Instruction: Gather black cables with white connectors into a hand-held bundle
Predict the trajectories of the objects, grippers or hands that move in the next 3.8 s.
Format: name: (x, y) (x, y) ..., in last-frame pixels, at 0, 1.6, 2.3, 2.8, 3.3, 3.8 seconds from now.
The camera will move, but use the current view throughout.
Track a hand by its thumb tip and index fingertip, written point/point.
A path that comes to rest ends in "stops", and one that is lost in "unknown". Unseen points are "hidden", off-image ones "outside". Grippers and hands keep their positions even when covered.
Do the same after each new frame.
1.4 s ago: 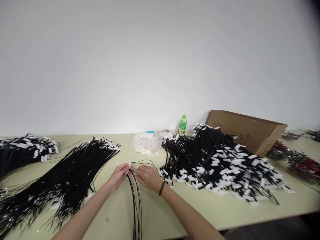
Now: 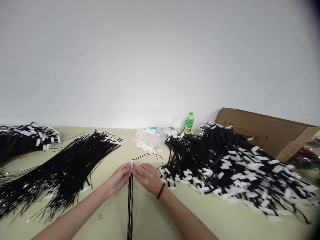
black cable bundle with white connectors: (131, 180) (130, 175) (133, 183) (133, 185) (134, 186) (131, 182)
left hand: (133, 165)/(134, 166) (131, 161)/(133, 165) (135, 167)/(136, 170) (136, 168)/(136, 173) (138, 170)/(137, 176) (132, 163)/(133, 166)
right hand: (135, 174)/(132, 171) (173, 148)/(171, 147) (142, 168)/(145, 173) (141, 169)/(142, 171) (142, 171)/(138, 169) (137, 177)/(133, 172)

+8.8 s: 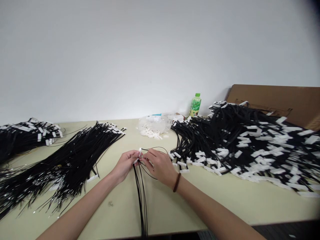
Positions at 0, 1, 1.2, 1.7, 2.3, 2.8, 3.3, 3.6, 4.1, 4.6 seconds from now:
right hand: (144, 159)/(146, 160) (143, 161)/(143, 161) (143, 161)/(142, 160) (143, 161)/(142, 161) (142, 163)/(142, 161) (142, 163)/(142, 162) (142, 162)/(142, 161) (143, 160)/(144, 161) (152, 152)/(151, 152) (153, 150)/(152, 151)

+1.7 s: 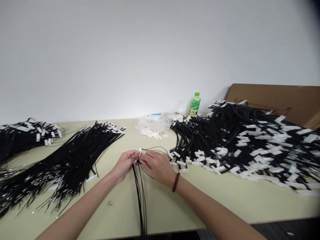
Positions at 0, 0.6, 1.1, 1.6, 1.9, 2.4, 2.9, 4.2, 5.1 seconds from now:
black cable bundle with white connectors: (138, 169) (137, 169) (137, 169) (137, 170) (138, 169) (137, 165) (136, 164) (128, 161) (128, 160)
left hand: (141, 152)/(141, 159) (142, 152)/(141, 159) (142, 152)/(141, 159) (142, 152)/(141, 159) (142, 154)/(142, 158) (140, 150)/(139, 158) (138, 149)/(139, 154) (128, 144)/(130, 146) (127, 144)/(131, 146)
right hand: (142, 161)/(141, 160) (142, 162)/(141, 161) (141, 162)/(141, 161) (141, 162)/(141, 161) (142, 160)/(143, 161) (151, 151)/(150, 151) (152, 150)/(152, 151) (178, 130)/(176, 129) (158, 144)/(154, 140)

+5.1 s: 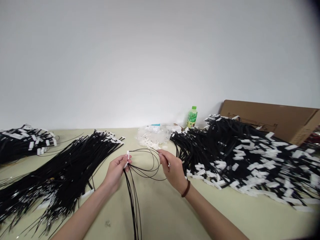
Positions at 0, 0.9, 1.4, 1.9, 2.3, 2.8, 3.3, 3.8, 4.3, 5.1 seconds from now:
black cable bundle with white connectors: (130, 173) (121, 167) (119, 168) (116, 170) (121, 168) (125, 167) (126, 170) (126, 172) stops
left hand: (129, 155)/(132, 157) (120, 152)/(121, 154) (117, 152)/(118, 154) (112, 152)/(115, 156) (115, 151)/(119, 158) (119, 152)/(122, 157) (120, 153)/(123, 158) stops
right hand: (161, 156)/(157, 152) (165, 153)/(162, 151) (160, 161)/(159, 161) (152, 171)/(151, 169) (156, 164)/(155, 163) (156, 163)/(155, 164) (156, 164)/(155, 164) (154, 165)/(153, 166) (157, 164)/(156, 164) (155, 166)/(154, 167)

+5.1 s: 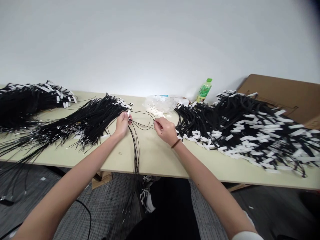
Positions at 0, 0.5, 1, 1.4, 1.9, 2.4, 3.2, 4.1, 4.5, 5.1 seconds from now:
black cable bundle with white connectors: (133, 127) (137, 130) (144, 132) (144, 135) (144, 134) (144, 133) (144, 133) (144, 134) stops
left hand: (127, 112)/(130, 118) (135, 117)/(135, 119) (145, 121)/(144, 123) (146, 122)/(145, 126) (145, 121)/(145, 126) (145, 121)/(145, 127) (145, 121)/(145, 127) (146, 123)/(147, 129) (146, 123)/(147, 129) (143, 122)/(144, 123)
right hand: (156, 123)/(155, 125) (159, 118)/(155, 117) (153, 122)/(152, 124) (151, 123)/(152, 126) (152, 123)/(152, 125) (152, 123)/(152, 126) (152, 122)/(152, 127) (151, 125)/(151, 127) (151, 124)/(150, 126) (145, 131)/(141, 131)

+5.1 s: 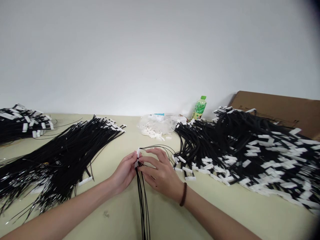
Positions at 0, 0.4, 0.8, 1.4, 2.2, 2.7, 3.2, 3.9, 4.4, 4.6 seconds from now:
left hand: (141, 154)/(142, 155) (140, 153)/(142, 157) (141, 154)/(142, 160) (139, 152)/(140, 159) (138, 152)/(140, 159) (143, 156)/(143, 167) stops
right hand: (145, 170)/(140, 170) (146, 165)/(141, 165) (189, 130)/(187, 130) (161, 154)/(157, 154) (161, 154)/(157, 154) (152, 160)/(153, 164) (152, 162)/(148, 161) (152, 162)/(148, 160) (153, 163)/(152, 165) (153, 163)/(152, 166)

